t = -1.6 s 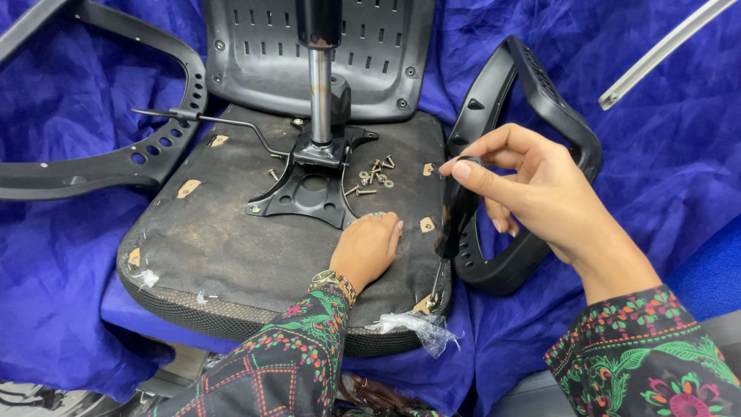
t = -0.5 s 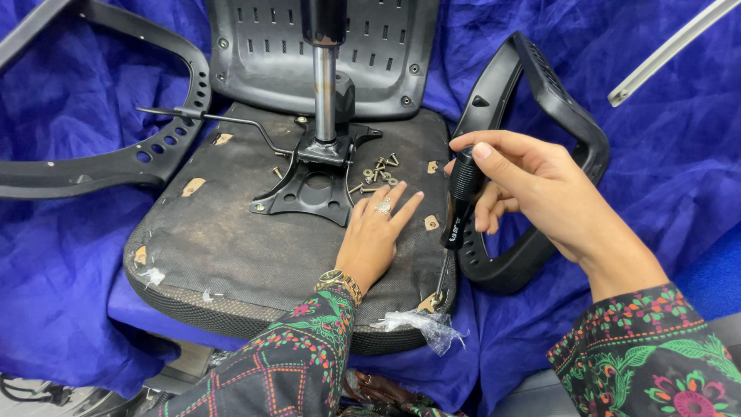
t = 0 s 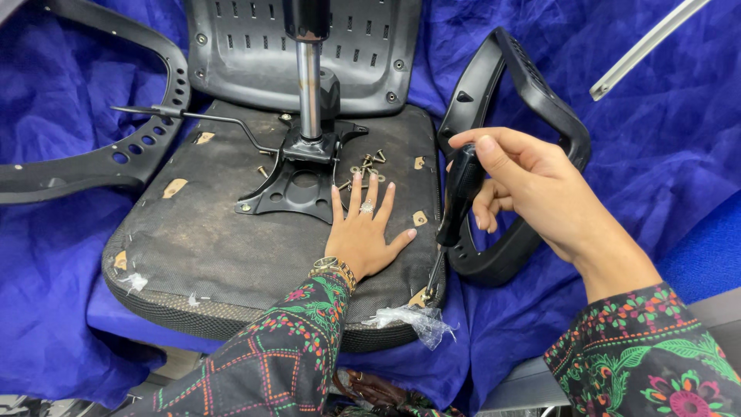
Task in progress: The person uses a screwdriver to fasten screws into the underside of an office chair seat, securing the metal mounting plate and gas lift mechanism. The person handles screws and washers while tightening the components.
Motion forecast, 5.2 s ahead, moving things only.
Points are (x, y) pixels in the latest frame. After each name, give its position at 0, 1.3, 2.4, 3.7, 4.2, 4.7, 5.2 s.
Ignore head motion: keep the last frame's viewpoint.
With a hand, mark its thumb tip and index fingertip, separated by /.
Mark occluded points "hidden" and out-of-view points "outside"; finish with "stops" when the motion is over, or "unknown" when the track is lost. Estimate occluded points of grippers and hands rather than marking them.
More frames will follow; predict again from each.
right hand: (477, 146)/(453, 149) (459, 167)/(479, 150) (474, 158)/(488, 154) (470, 156)/(477, 153) (475, 152)/(469, 154) (477, 155)/(481, 153) (478, 154)/(482, 152)

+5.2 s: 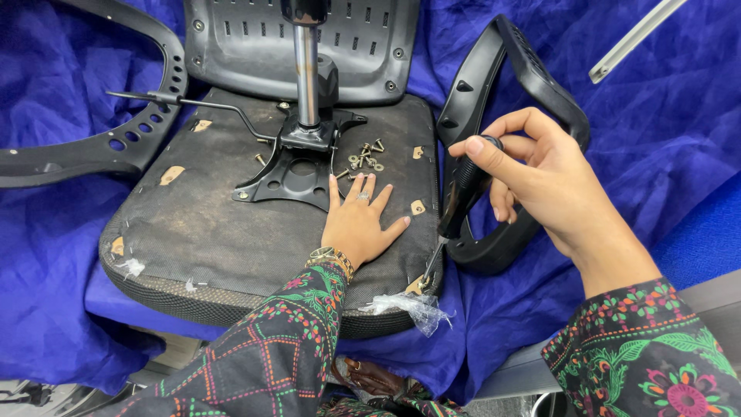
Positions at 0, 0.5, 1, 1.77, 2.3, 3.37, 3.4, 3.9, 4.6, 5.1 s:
left hand: (407, 221)/(387, 185) (406, 221)/(385, 179) (375, 195)/(339, 157) (386, 203)/(350, 159) (387, 205)/(350, 155) (385, 206)/(370, 173) stops
right hand: (479, 139)/(483, 138) (482, 136)/(467, 141) (487, 135)/(474, 141) (484, 142)/(482, 141) (501, 132)/(472, 140) (478, 140)/(472, 141) (476, 141)/(473, 142) (483, 139)/(472, 142) (482, 146)/(484, 147) (482, 145)/(474, 147)

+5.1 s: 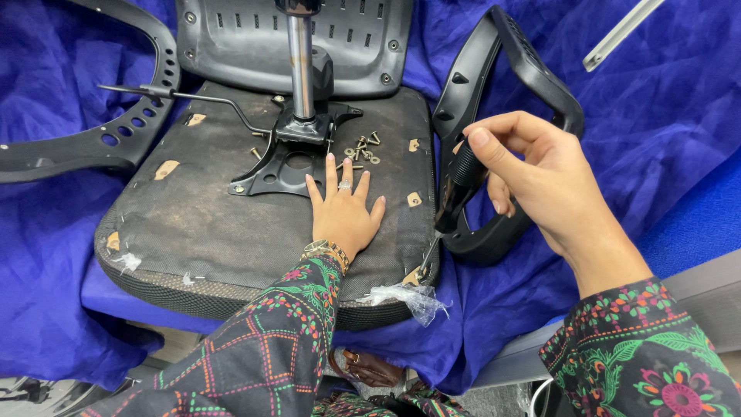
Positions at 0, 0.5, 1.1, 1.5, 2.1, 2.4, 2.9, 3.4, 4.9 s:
right hand: (477, 135)/(469, 138) (488, 130)/(464, 138) (482, 131)/(471, 134) (492, 124)/(465, 129) (484, 125)/(459, 131) (473, 138)/(481, 141) (477, 135)/(478, 135) (499, 128)/(478, 128) (485, 123)/(470, 124)

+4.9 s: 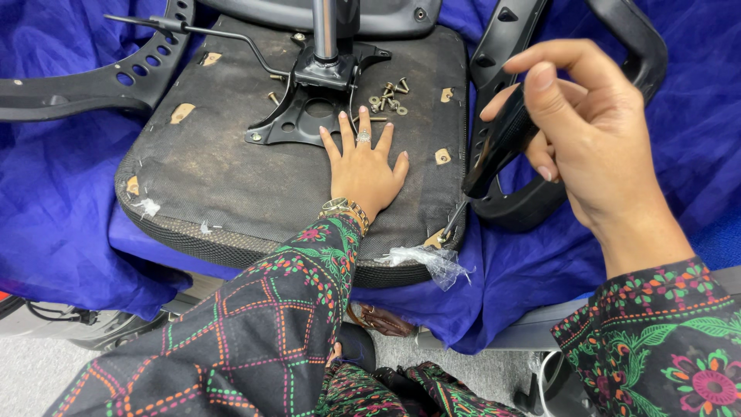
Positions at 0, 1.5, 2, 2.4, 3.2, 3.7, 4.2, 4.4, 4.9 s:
black-handled screwdriver: (492, 155) (472, 143) (472, 145) (473, 148) (477, 147) (477, 150) (478, 152) (476, 149) (471, 146)
right hand: (538, 68)/(518, 70) (499, 55)/(464, 76) (488, 74)/(468, 73) (485, 76)/(487, 73) (505, 62)/(478, 78) (508, 71)/(486, 73) (493, 88)/(492, 73) (504, 70)/(475, 74) (501, 70)/(472, 70)

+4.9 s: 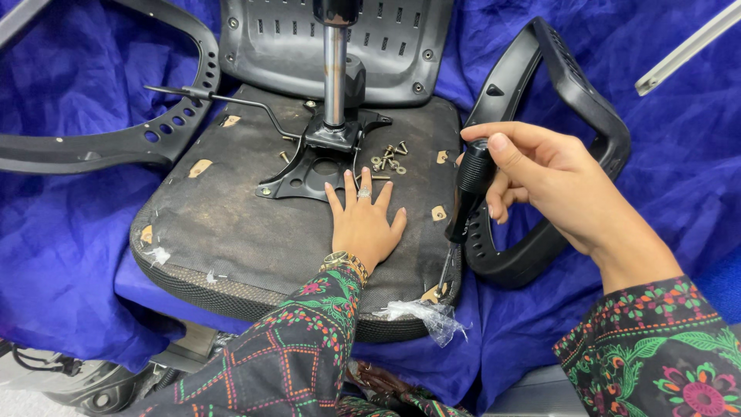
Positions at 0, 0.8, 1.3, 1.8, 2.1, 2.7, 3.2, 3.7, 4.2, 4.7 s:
black-handled screwdriver: (465, 205) (474, 209) (474, 207) (477, 204) (479, 213) (481, 217) (484, 216) (479, 207) (465, 205) (461, 205)
right hand: (488, 144)/(464, 141) (494, 151)/(483, 148) (501, 146)/(482, 142) (506, 143)/(485, 141) (488, 161)/(509, 160) (497, 152)/(509, 161) (506, 147)/(497, 162) (503, 145)/(481, 146) (465, 149)/(457, 155) (455, 148)/(465, 145)

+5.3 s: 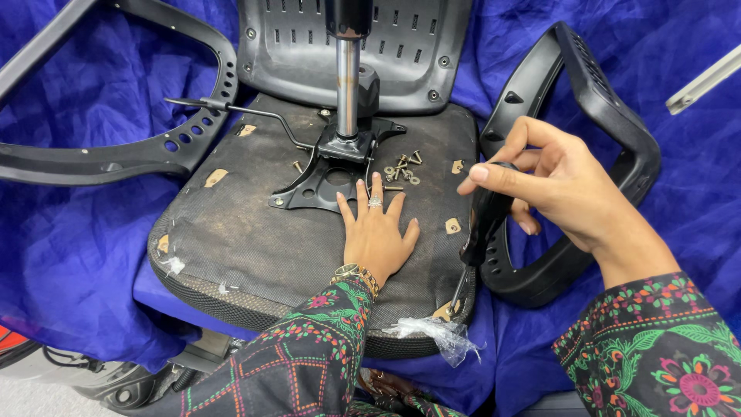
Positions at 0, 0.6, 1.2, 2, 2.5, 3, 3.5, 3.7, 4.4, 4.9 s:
black-handled screwdriver: (482, 227) (477, 229) (477, 231) (491, 240) (490, 228) (487, 225) (479, 228) (488, 232) stops
left hand: (414, 222)/(399, 192) (412, 228)/(407, 208) (478, 273)/(454, 256) (417, 217)/(428, 203) (441, 256)/(445, 254) (442, 263)/(443, 262) stops
right hand: (480, 165)/(499, 166) (481, 188)/(488, 166) (478, 182)/(489, 162) (494, 206)/(519, 182) (495, 182)/(505, 165) (505, 185)/(502, 161) (501, 177)/(489, 167) (494, 184)/(520, 168) (495, 184)/(519, 178) (503, 184)/(514, 178)

